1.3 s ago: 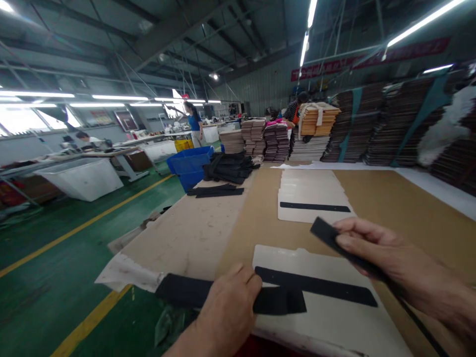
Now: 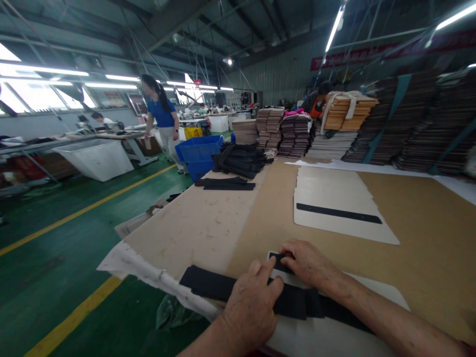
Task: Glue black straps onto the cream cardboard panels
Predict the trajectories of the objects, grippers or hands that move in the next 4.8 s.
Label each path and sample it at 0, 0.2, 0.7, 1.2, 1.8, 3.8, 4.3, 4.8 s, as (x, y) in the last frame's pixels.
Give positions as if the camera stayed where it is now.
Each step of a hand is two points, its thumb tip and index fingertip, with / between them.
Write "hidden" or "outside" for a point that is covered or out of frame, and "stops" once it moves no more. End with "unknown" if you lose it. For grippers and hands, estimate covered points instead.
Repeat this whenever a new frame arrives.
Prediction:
black strap: (284, 265) (284, 265) (333, 278) (323, 275) (321, 273) (307, 276) (316, 278) (335, 281)
bunch of black straps: (251, 294) (251, 294) (240, 288) (239, 285) (238, 286) (245, 290) (250, 294) (242, 287)
left hand: (274, 310)/(279, 285) (273, 311)/(279, 286) (264, 302)/(279, 283) (262, 296)/(278, 278) (261, 296)/(277, 277) (284, 312)/(278, 282) (283, 312)/(280, 278) (273, 300)/(281, 270)
right hand: (285, 261)/(280, 261) (284, 261)/(280, 263) (365, 289)/(348, 278) (388, 293)/(390, 292) (385, 290)/(386, 289) unknown

